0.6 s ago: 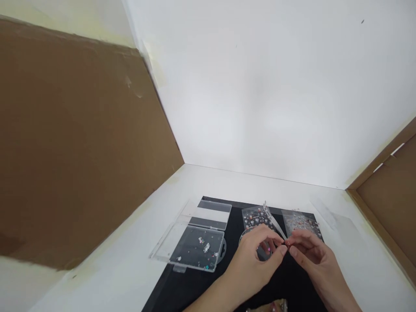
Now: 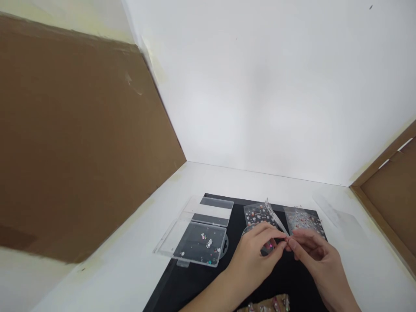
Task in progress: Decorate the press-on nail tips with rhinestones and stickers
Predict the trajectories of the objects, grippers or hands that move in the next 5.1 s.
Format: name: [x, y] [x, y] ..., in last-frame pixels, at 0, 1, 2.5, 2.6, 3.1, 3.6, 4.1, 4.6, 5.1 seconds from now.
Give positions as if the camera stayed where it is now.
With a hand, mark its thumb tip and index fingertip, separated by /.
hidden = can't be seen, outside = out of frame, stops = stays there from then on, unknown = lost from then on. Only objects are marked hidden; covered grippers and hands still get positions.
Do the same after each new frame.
tiny nail sticker: [288, 238] [289, 240] [292, 245] stops
left hand: [283, 240]/[289, 240] [287, 244]/[293, 242] [291, 247]/[294, 246] [291, 247]/[294, 246] [291, 248]/[294, 246] [291, 247]/[293, 246] [291, 248]/[295, 246] [291, 248]/[295, 248] [300, 247]/[289, 255]
right hand: [288, 239]/[290, 235] [299, 248]/[300, 242] [301, 246]/[314, 222] [302, 246]/[314, 223] [301, 248]/[310, 223] [300, 247]/[307, 225] [300, 248]/[303, 231] [298, 246]/[299, 235] [299, 248]/[289, 243]

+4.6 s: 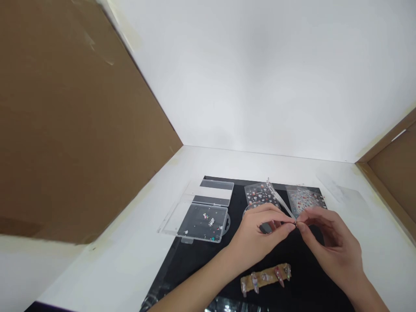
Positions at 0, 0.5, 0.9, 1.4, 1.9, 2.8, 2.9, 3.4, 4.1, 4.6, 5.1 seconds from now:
tiny nail sticker: [296, 223] [293, 223] [294, 224] [295, 222] [293, 254] [289, 261] [288, 261] [288, 260] [290, 258] [291, 263] [290, 262]
left hand: [293, 225]/[297, 225] [304, 224]/[291, 231] [303, 227]/[292, 236] [295, 213]/[295, 229] [264, 187]/[290, 214] [254, 186]/[292, 216] [253, 185]/[292, 216] [252, 185]/[294, 218] stops
right hand: [301, 222]/[303, 212] [302, 224]/[292, 220] [301, 224]/[293, 224] [304, 225]/[297, 230] [297, 255]/[292, 259] [294, 263]/[288, 266] [293, 263]/[287, 265] [294, 264]/[285, 262] [295, 260]/[289, 261] [293, 261]/[292, 269] [293, 261]/[291, 268]

